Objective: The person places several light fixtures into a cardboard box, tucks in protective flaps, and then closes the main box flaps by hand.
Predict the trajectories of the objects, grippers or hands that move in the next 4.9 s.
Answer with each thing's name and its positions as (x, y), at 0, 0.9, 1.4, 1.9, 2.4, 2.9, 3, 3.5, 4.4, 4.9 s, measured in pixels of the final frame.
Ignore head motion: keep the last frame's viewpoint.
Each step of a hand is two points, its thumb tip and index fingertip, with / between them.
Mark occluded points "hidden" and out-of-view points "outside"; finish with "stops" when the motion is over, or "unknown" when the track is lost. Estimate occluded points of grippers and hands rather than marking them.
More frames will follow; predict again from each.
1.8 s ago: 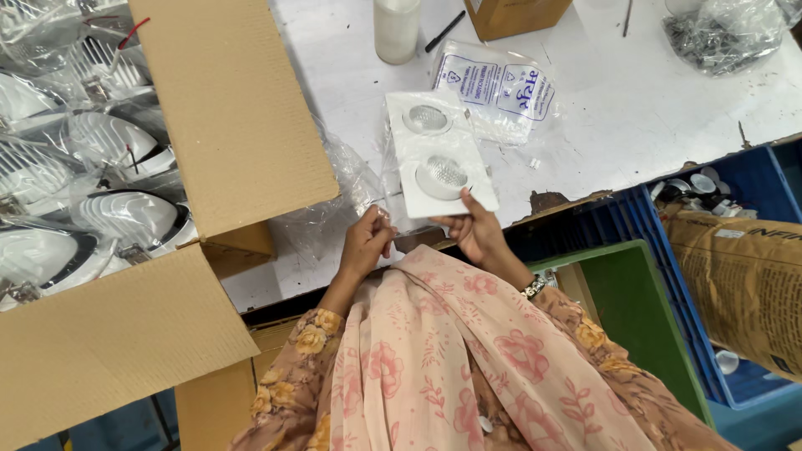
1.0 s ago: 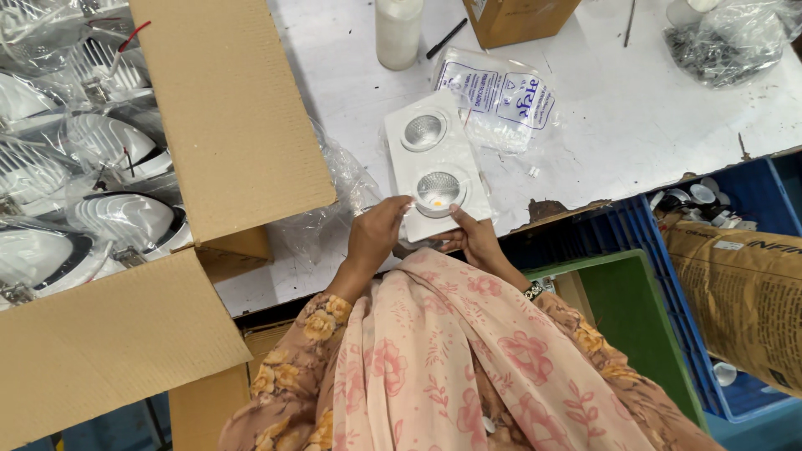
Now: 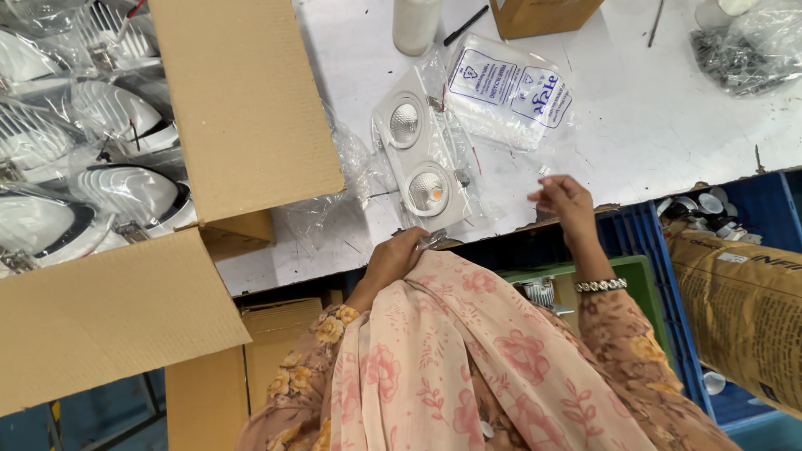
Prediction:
bagged white twin light fixture: (419, 158) (404, 163) (404, 166) (407, 163) (405, 162) (441, 109) (456, 91) outside outside outside
large cardboard box: (107, 150) (107, 150) outside outside outside outside outside outside outside outside
left hand: (425, 247)/(426, 235) (389, 279)/(385, 268) (82, 340)/(15, 279) (112, 277)/(73, 259) (101, 275)/(66, 255) (96, 273)/(63, 253) (95, 273)/(62, 253) (91, 267)/(62, 246) (91, 258)/(72, 249) (88, 254)/(85, 251)
right hand: (546, 180)/(540, 181) (406, 146)/(421, 136) (414, 153)/(426, 143) (420, 152)/(436, 147) (421, 150)/(432, 155) (468, 97)/(501, 104) (485, 77)/(519, 86) outside outside outside

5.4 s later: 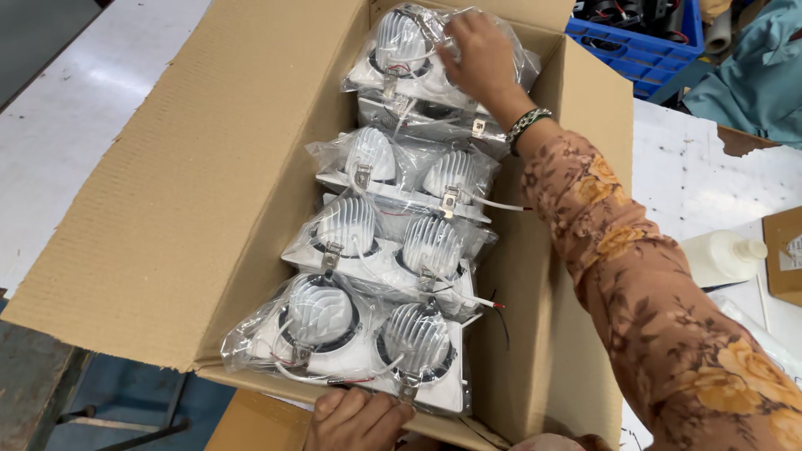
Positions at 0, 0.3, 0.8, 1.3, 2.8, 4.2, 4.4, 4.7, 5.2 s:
bagged white twin light fixture: (435, 60) (430, 58) (434, 60) (436, 60) hidden hidden hidden (458, 96) (444, 111)
large cardboard box: (401, 213) (397, 209) (399, 215) (403, 213) (435, 226) (416, 212) (418, 211) (419, 213) (414, 221)
left hand: (408, 421)/(405, 406) (405, 423)/(402, 407) (400, 420)/(404, 407) (405, 417)/(408, 406) (411, 405)/(417, 399) (404, 406)/(411, 396) (407, 406)/(413, 394) (405, 419)/(410, 401) (408, 420)/(413, 404)
right hand: (434, 62)/(446, 39) (451, 79)/(463, 20) (458, 63)/(497, 10) (462, 67)/(493, 20) unknown

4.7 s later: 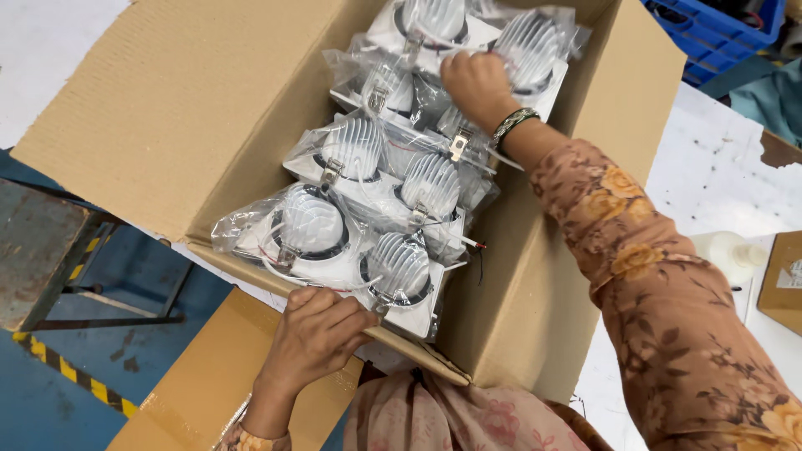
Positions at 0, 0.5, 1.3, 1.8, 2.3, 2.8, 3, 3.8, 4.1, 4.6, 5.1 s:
bagged white twin light fixture: (480, 38) (463, 54) (501, 22) (504, 102) (509, 223) (470, 271) (470, 278) (443, 255) (441, 266) (457, 288) (456, 266)
large cardboard box: (414, 150) (408, 157) (408, 156) (394, 193) (386, 228) stops
left hand: (364, 339)/(370, 321) (366, 340)/(372, 325) (368, 339)/(372, 324) (377, 348)/(380, 326) (504, 289)/(472, 230) (435, 319)/(423, 279) (424, 325)/(412, 288) (445, 207)/(393, 156) (407, 323)/(375, 246) (417, 307)/(385, 262) (390, 319)/(376, 299)
right hand: (464, 82)/(459, 70) (439, 97)/(442, 91) (480, 59)/(479, 59) unknown

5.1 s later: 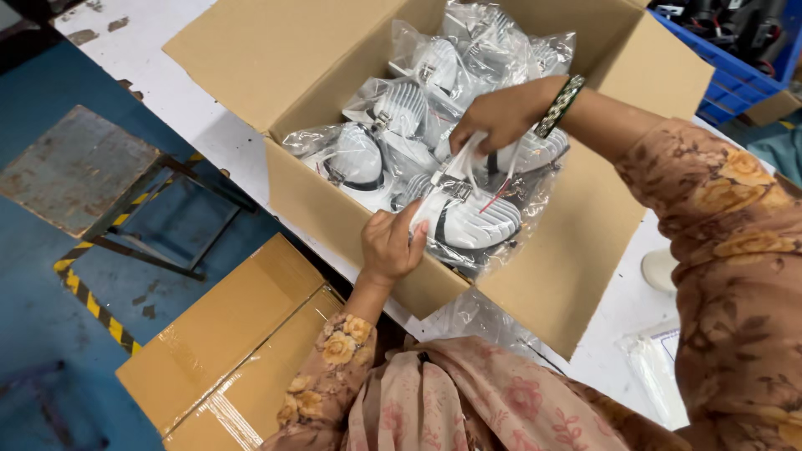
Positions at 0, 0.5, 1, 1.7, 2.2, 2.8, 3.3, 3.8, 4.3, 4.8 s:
bagged white twin light fixture: (489, 182) (543, 168) (599, 269) (648, 356) (623, 343) (623, 288) stops
bagged white twin light fixture: (378, 179) (378, 179) (378, 179) (378, 179) (378, 179) (378, 179) (387, 190) (399, 184) stops
left hand: (425, 219)/(417, 196) (440, 241)/(423, 200) (433, 229)/(432, 227) (435, 237)/(433, 237) (437, 240)/(432, 240) (388, 165)/(384, 166) (371, 216)/(382, 199) (380, 212)/(391, 205) (385, 203)/(397, 197) (391, 202)/(402, 197)
right hand: (482, 158)/(454, 152) (565, 129)/(548, 110) unknown

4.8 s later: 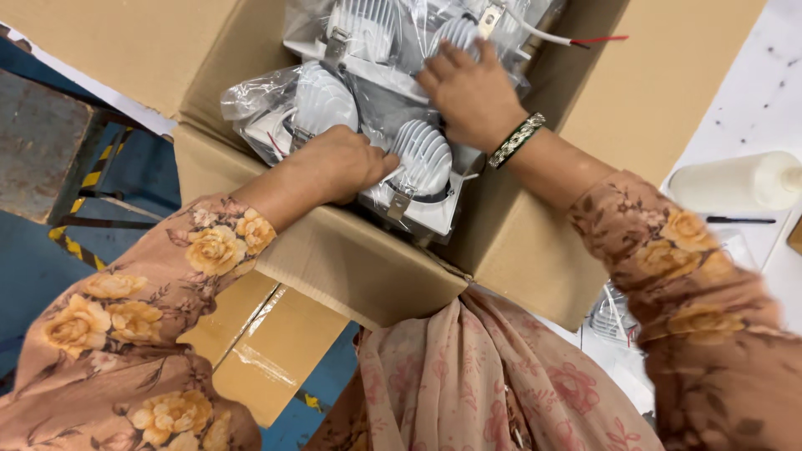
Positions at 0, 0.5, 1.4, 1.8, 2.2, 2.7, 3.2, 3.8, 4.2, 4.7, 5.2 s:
bagged white twin light fixture: (614, 313) (614, 313) (614, 313) (614, 313) (686, 281) (647, 292) (717, 291) (458, 200) (318, 202) (405, 203) (407, 126)
large cardboard box: (407, 88) (407, 88) (407, 88) (407, 88) (407, 88) (407, 88) (399, 108) (396, 101) (421, 86) (416, 60) (472, 69)
bagged white twin light fixture: (370, 140) (379, 128) (381, 141) (379, 146) (401, 132) (391, 137) (336, 167) (336, 167) (336, 167) (336, 167) hidden
bagged white twin light fixture: (407, 50) (419, 33) (414, 51) stops
left hand: (366, 170)/(379, 162) (363, 165)/(380, 157) (367, 162)/(383, 160) (352, 183)/(376, 167) (363, 169)/(374, 159) (364, 169)/(380, 159) (339, 264)/(331, 208) (367, 235)/(352, 204) (367, 241)/(352, 200) (345, 223)/(342, 194) (339, 117)/(341, 79)
right hand: (454, 110)/(429, 77) (464, 77)/(443, 40) (670, 186)/(687, 170) (641, 289)/(688, 272) (675, 270)/(702, 252) (669, 307)/(651, 299) (699, 287)/(702, 270) (514, 98)/(553, 75) (358, 123)/(395, 88) (526, 116)/(525, 114) (500, 49)/(496, 37)

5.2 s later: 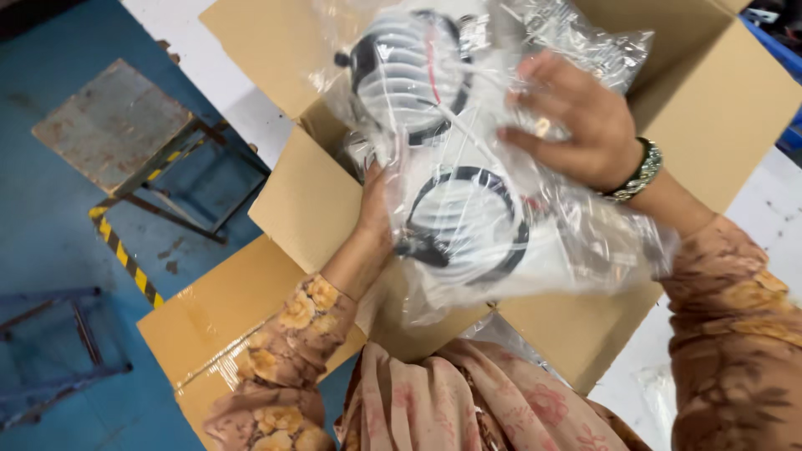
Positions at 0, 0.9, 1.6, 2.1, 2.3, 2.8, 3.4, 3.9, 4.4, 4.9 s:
bagged white twin light fixture: (454, 153) (434, 172) (426, 175) (428, 182) (428, 190) (432, 191) (427, 195) (427, 189) (427, 185) (428, 182)
large cardboard box: (501, 132) (491, 123) (467, 135) (467, 135) (467, 135) (467, 135) (470, 152) (466, 138) stops
left hand: (392, 152)/(397, 130) (395, 248)/(386, 205) (424, 199)/(415, 151) (435, 180)/(426, 153) (438, 171)/(424, 150) (436, 165)/(420, 145) (224, 237)/(252, 200) (467, 183)/(463, 111) (448, 198)/(431, 147) (350, 319)/(353, 301)
right hand: (521, 124)/(520, 115) (445, 136)/(451, 139) (441, 148)/(456, 138) (447, 155)/(449, 144) (445, 157)/(443, 143) (454, 222)/(456, 174) (517, 268)/(506, 209) (559, 230)/(542, 210) (534, 232)/(534, 216) (467, 174)/(486, 142)

